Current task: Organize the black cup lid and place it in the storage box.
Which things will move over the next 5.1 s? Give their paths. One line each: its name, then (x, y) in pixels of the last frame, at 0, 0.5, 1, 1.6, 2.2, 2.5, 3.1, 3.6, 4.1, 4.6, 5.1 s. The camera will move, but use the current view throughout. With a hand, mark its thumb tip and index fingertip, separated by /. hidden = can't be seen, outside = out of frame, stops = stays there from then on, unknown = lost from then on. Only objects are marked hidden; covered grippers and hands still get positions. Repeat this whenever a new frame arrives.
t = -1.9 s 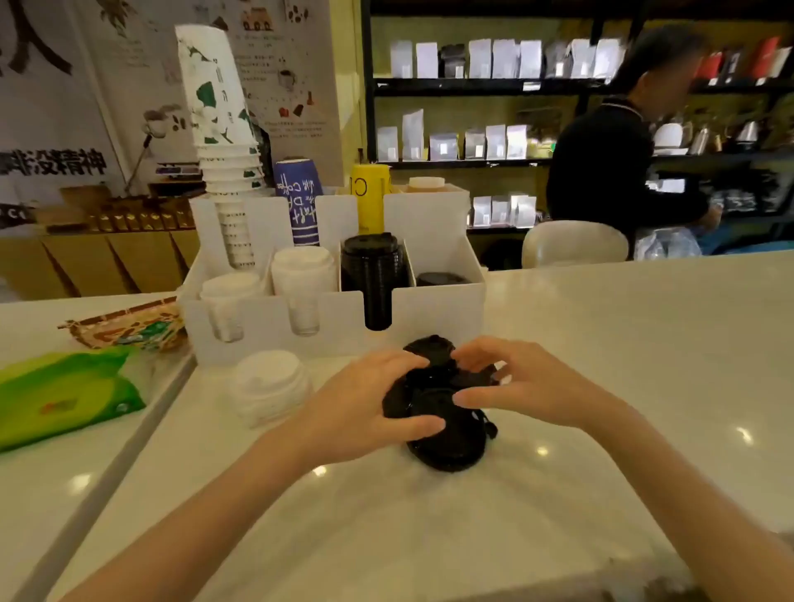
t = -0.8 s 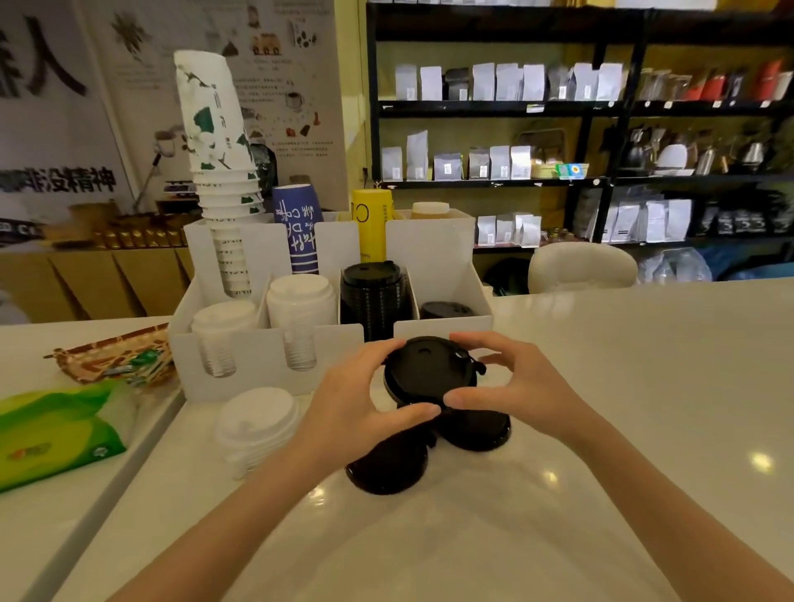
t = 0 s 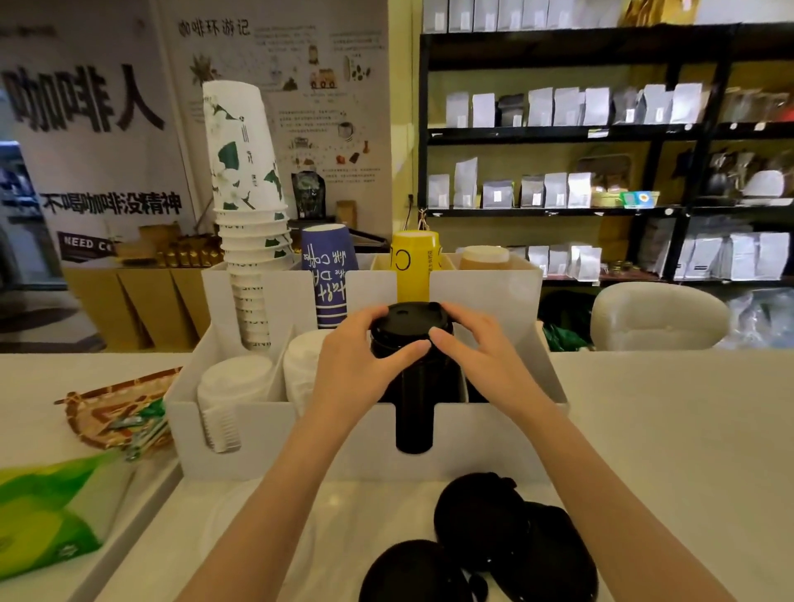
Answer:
black cup lid: (416, 578) (416, 578) (416, 578) (416, 578) outside (397, 589) (409, 394) (411, 316) (413, 329) (407, 336) (407, 336)
left hand: (426, 339)/(395, 300) (423, 341)/(395, 312) (417, 340)/(397, 317) outside/(418, 476) outside/(399, 523) outside/(389, 510) (444, 427)/(395, 337) (438, 324)/(400, 287) (434, 338)/(402, 308) (438, 344)/(411, 305) (493, 539)/(453, 441)
right hand: (426, 328)/(429, 300) (435, 333)/(430, 308) (431, 337)/(431, 314) (468, 477)/(450, 452) (456, 552)/(431, 535) (460, 539)/(424, 524) (461, 355)/(436, 340) (455, 294)/(425, 304) (458, 306)/(429, 307) (475, 325)/(461, 305) (520, 437)/(493, 440)

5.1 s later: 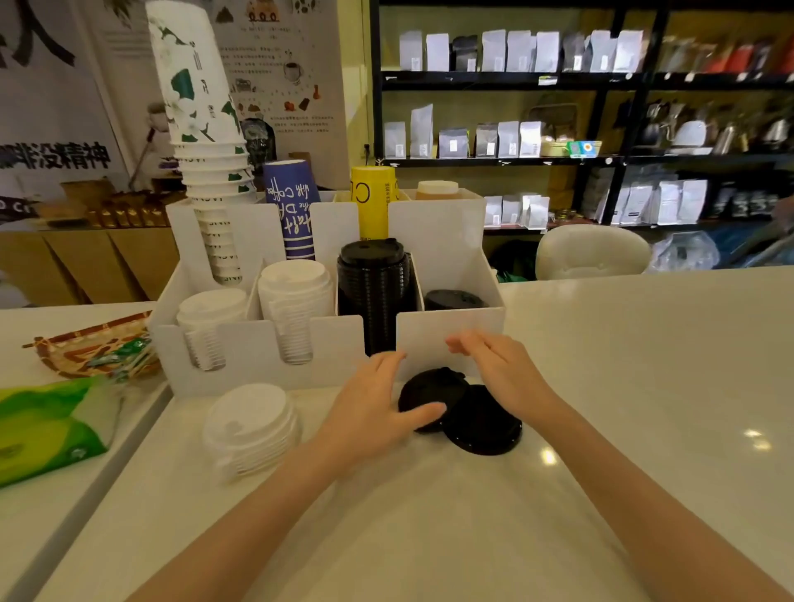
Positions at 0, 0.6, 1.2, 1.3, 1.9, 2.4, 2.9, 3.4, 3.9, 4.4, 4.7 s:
black cup lid: (433, 396) (438, 391) (420, 295) (412, 268) (376, 231) (373, 244) stops
black cup lid: (483, 421) (483, 421) (483, 421) (483, 421) (483, 421) (483, 421) (483, 421) (483, 421) (486, 418) (484, 411) (480, 364)
left hand: (444, 401)/(412, 340) (451, 417)/(427, 368) (438, 324)/(398, 262) (431, 295)/(390, 238) (384, 253)/(364, 212) (378, 261)/(363, 225) (384, 258)/(354, 208) (496, 357)/(461, 300) (508, 448)/(475, 394) (502, 444)/(477, 385) (498, 395)/(470, 332)
right hand: (465, 329)/(445, 337) (464, 343)/(456, 369) (469, 251)/(433, 254) (464, 233)/(429, 232) (414, 216)/(399, 218) (419, 225)/(392, 232) (422, 234)/(407, 226) (510, 291)/(488, 286) (507, 371)/(496, 396) (511, 369)/(488, 382) (523, 325)/(494, 326)

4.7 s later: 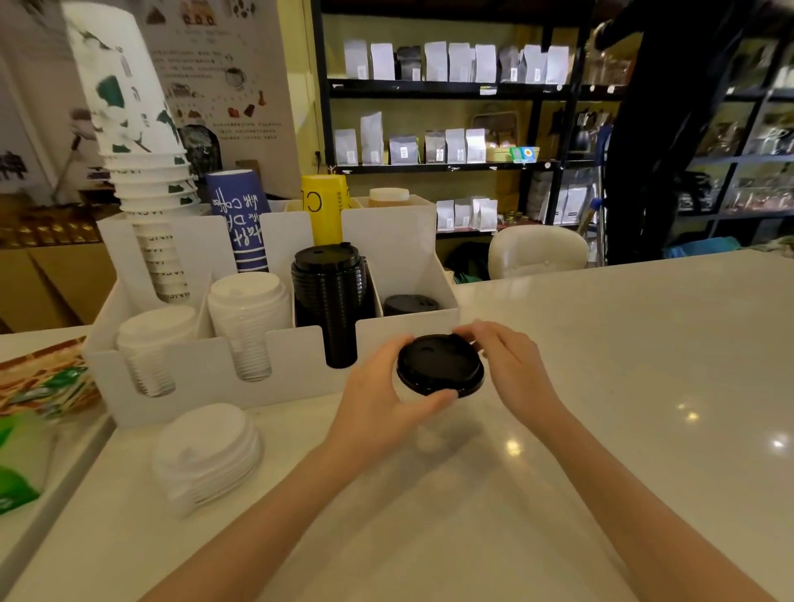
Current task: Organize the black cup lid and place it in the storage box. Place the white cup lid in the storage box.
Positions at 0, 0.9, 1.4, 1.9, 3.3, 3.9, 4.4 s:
black cup lid: (439, 365) (332, 239) (328, 252) stops
small stack of white cup lids: (206, 453) (206, 453) (206, 453) (206, 453) (206, 453) (209, 449) (174, 415)
left hand: (458, 394)/(428, 334) (338, 250)/(299, 204) (332, 261)/(288, 214) (331, 269)/(296, 221) (225, 440)/(168, 383) (232, 491)/(172, 412) (195, 447)/(132, 379)
right hand: (477, 325)/(451, 328) (371, 218)/(355, 203) (365, 226)/(347, 225) (372, 229)/(354, 238) (242, 368)/(224, 374) (236, 427)/(228, 417) (212, 391)/(206, 381)

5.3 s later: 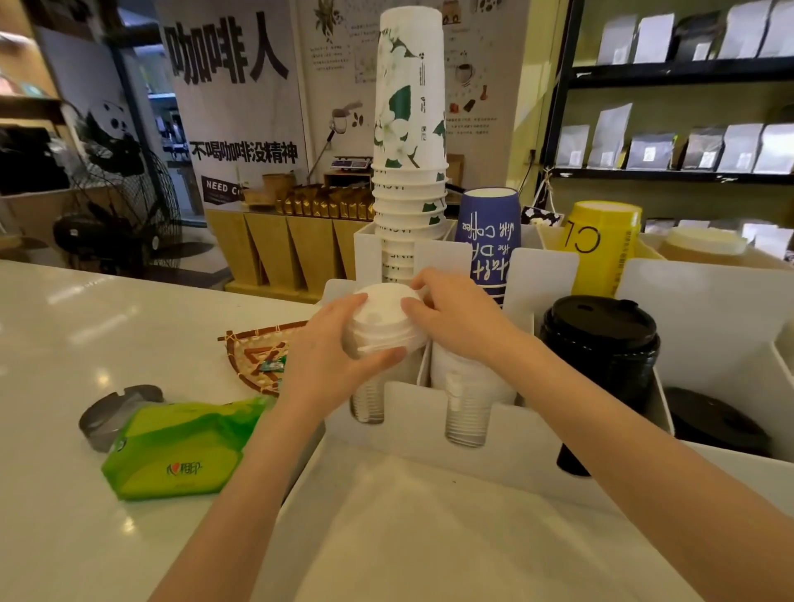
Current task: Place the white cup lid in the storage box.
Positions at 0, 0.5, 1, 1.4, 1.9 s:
small stack of white cup lids: (387, 318) (385, 329) (387, 334) stops
left hand: (404, 345)/(368, 287) (403, 350)/(367, 297) (403, 361)/(380, 301) (400, 363)/(377, 307) (399, 353)/(371, 303)
right hand: (400, 296)/(405, 288) (404, 303)/(407, 295) (400, 313)/(409, 305) (395, 316)/(410, 313) (410, 332)/(407, 310)

